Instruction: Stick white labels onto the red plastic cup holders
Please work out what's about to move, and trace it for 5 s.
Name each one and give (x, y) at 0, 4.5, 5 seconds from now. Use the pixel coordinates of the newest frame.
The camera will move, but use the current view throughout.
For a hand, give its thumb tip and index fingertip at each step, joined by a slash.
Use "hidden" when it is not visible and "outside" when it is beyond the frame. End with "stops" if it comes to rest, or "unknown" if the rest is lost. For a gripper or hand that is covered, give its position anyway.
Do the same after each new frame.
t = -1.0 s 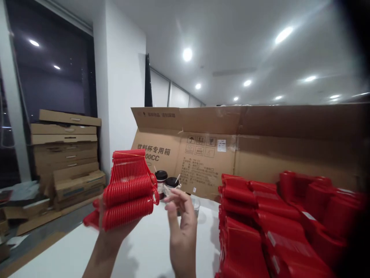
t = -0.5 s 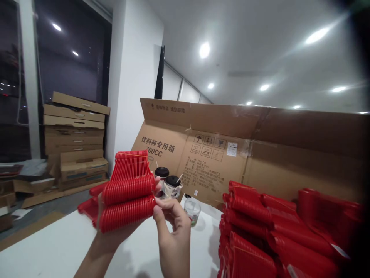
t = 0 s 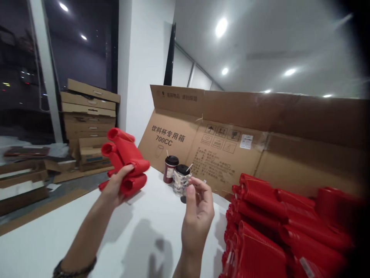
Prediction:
stack of red plastic cup holders: (125, 161) (148, 209) (148, 209)
right hand: (190, 187)/(190, 181) outside (94, 225)/(74, 242)

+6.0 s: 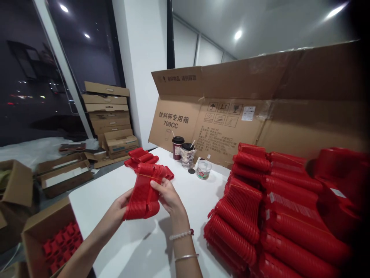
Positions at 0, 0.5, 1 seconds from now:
stack of red plastic cup holders: (145, 192) (141, 200) (132, 202)
left hand: (141, 205)/(146, 186) (145, 193)/(142, 186) (140, 196)/(140, 191)
right hand: (151, 182)/(151, 175) (143, 185)/(141, 185) (131, 186)/(134, 182)

